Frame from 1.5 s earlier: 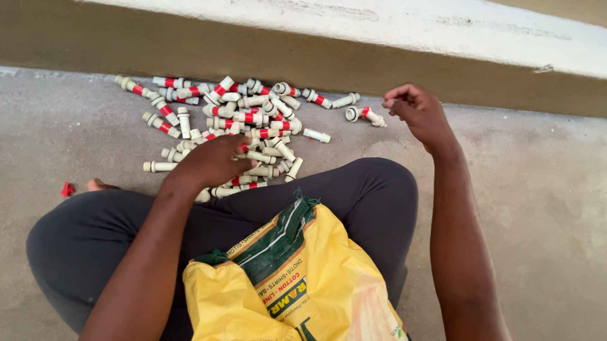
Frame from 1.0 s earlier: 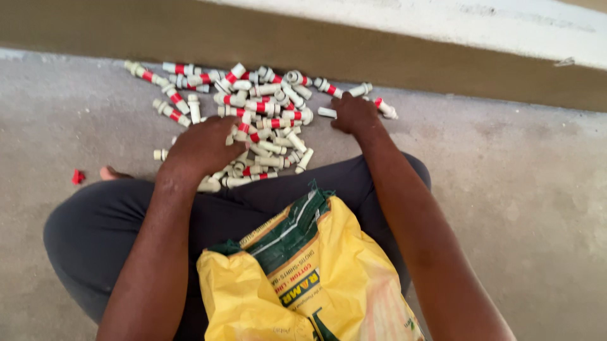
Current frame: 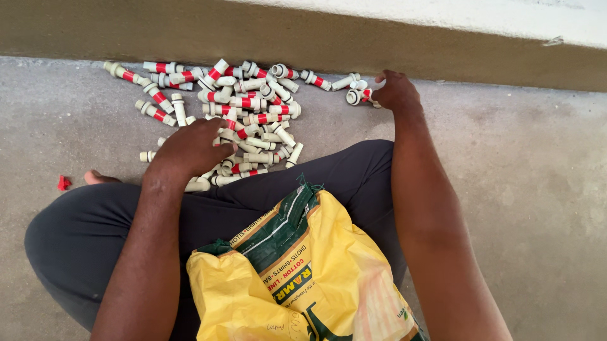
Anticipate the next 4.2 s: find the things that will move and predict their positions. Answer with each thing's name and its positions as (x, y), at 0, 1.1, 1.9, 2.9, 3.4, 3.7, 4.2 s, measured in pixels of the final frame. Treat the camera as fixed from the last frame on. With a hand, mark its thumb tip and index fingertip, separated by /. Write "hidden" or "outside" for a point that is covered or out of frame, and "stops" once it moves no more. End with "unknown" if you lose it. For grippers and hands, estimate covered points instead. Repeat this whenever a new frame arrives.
white threaded pipe plug: (374, 99) (368, 108) (367, 108) (390, 97) stops
small twisted red tape scrap: (367, 94) (356, 106) (360, 108) (366, 85) (491, 28) (489, 48) (452, 63)
right hand: (374, 97)/(380, 84) (371, 93)/(374, 89) (366, 94)/(375, 89) (379, 78)/(381, 85) (469, 55)/(470, 48) (481, 64)/(480, 60) (466, 53)/(485, 63)

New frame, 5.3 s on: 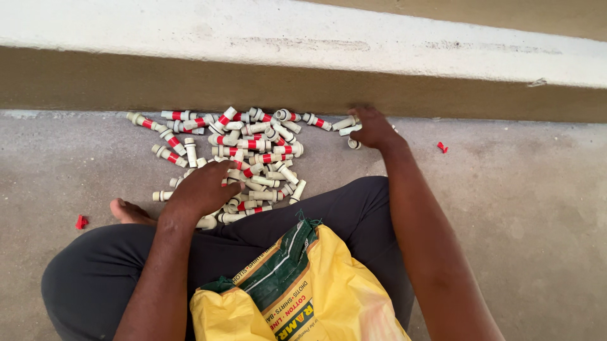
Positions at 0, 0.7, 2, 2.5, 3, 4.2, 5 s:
beige threaded pipe plug: hidden hidden (272, 154) (262, 155) (259, 155) (255, 157) (256, 152)
red tape strip: hidden hidden (272, 154) (266, 156) (264, 155) (259, 156) (259, 151)
left hand: (240, 186)/(232, 164) (239, 185)/(228, 160) (254, 167)/(252, 140) (257, 162)/(250, 141) (257, 165)/(249, 143) (254, 169)/(246, 147) (253, 165)/(243, 143)
right hand: (350, 133)/(349, 112) (338, 138)/(342, 127) (282, 154)/(284, 165) (274, 158)/(271, 162) (269, 163)/(268, 153) (266, 162)/(264, 152) (276, 154)/(275, 146)

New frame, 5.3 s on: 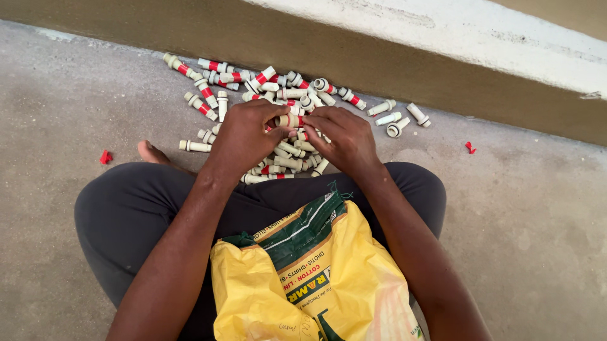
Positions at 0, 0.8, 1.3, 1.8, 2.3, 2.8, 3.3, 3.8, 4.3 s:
beige threaded pipe plug: (297, 121) (297, 122) (307, 133) (313, 136) (292, 110) (295, 104) (275, 94) (325, 144) (400, 166)
red tape strip: (301, 121) (298, 122) (311, 125) (303, 128) (295, 130) (309, 119) (409, 89) (486, 90) (470, 93)
left hand: (293, 134)/(288, 111) (291, 135)/(290, 113) (295, 143)/(302, 121) (303, 148)/(307, 119) (285, 122)/(283, 97) (288, 117)/(282, 93) (272, 106)/(263, 77) (324, 145)/(318, 130) (365, 130)/(362, 101)
right hand: (307, 129)/(307, 118) (307, 125)/(311, 119) (316, 118)/(318, 122) (309, 129)/(295, 133) (292, 142)/(312, 152) (324, 137)/(324, 139) (401, 105)/(398, 113) (479, 102)/(463, 100) (490, 91)/(450, 110)

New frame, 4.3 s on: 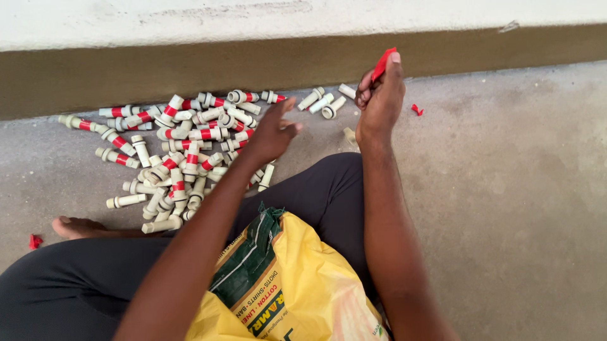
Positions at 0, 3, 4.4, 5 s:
red tape strip: (383, 63) hidden (244, 136) (238, 137)
left hand: (303, 125)/(294, 97) (277, 167)/(269, 152) (239, 147)/(237, 139) (229, 142)/(229, 132)
right hand: (400, 57)/(371, 85) (207, 137)/(200, 133) (251, 125)/(244, 137) (246, 128)/(242, 134)

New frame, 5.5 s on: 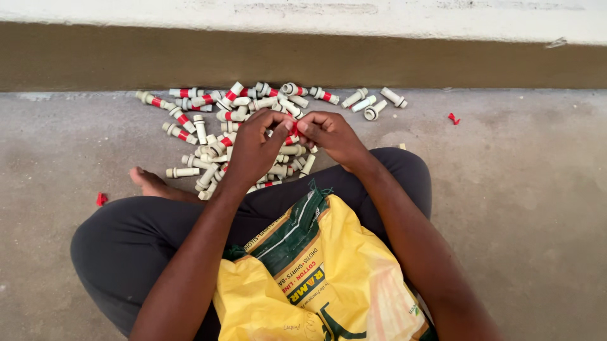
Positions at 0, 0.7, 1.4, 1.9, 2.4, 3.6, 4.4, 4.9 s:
red tape strip: (294, 128) (287, 133) (279, 127) hidden hidden hidden hidden hidden
left hand: (286, 125)/(285, 123) (281, 126)/(280, 126) (270, 132)/(267, 126) (60, 97)/(6, 80) (88, 97)/outside (122, 93)/(100, 82) (77, 73)/(65, 64) (109, 71)/(107, 62)
right hand: (302, 123)/(298, 133) (293, 138)/(289, 129) (290, 138)/(290, 122) (285, 144)/(280, 132) (256, 170)/(235, 139) (254, 172)/(228, 153) (255, 164)/(250, 146) (261, 154)/(258, 138)

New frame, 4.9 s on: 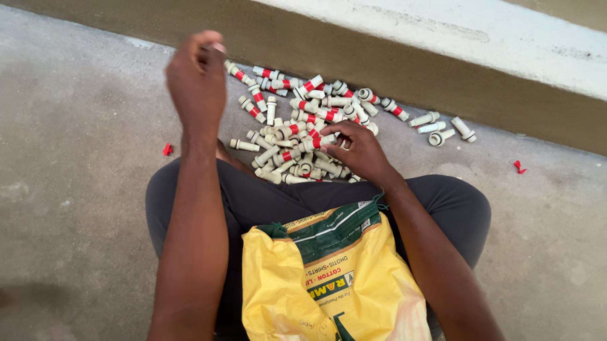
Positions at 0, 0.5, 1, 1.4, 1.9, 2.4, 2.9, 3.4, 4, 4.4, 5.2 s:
white pipe plug with red band: (317, 142) (331, 130) (335, 128) (334, 126) (338, 129) (341, 117) stops
left hand: (220, 46)/(220, 39) (328, 143)/(329, 124) (334, 145)/(332, 120) (334, 134)/(334, 119) (337, 151)/(331, 123) (338, 141)/(332, 112) (340, 142)/(333, 115) (340, 146)/(335, 120) (336, 147)/(334, 123) (335, 145)/(333, 124) (339, 145)/(336, 113)
right hand: (323, 150)/(323, 134) (339, 138)/(341, 120) (347, 131)/(346, 115) (354, 124)/(347, 113) (357, 119)/(349, 114) (349, 132)/(355, 113) (345, 134)/(351, 125) (345, 134)/(351, 128) (345, 136)/(352, 130) (346, 139)/(350, 129) (351, 130)/(355, 123)

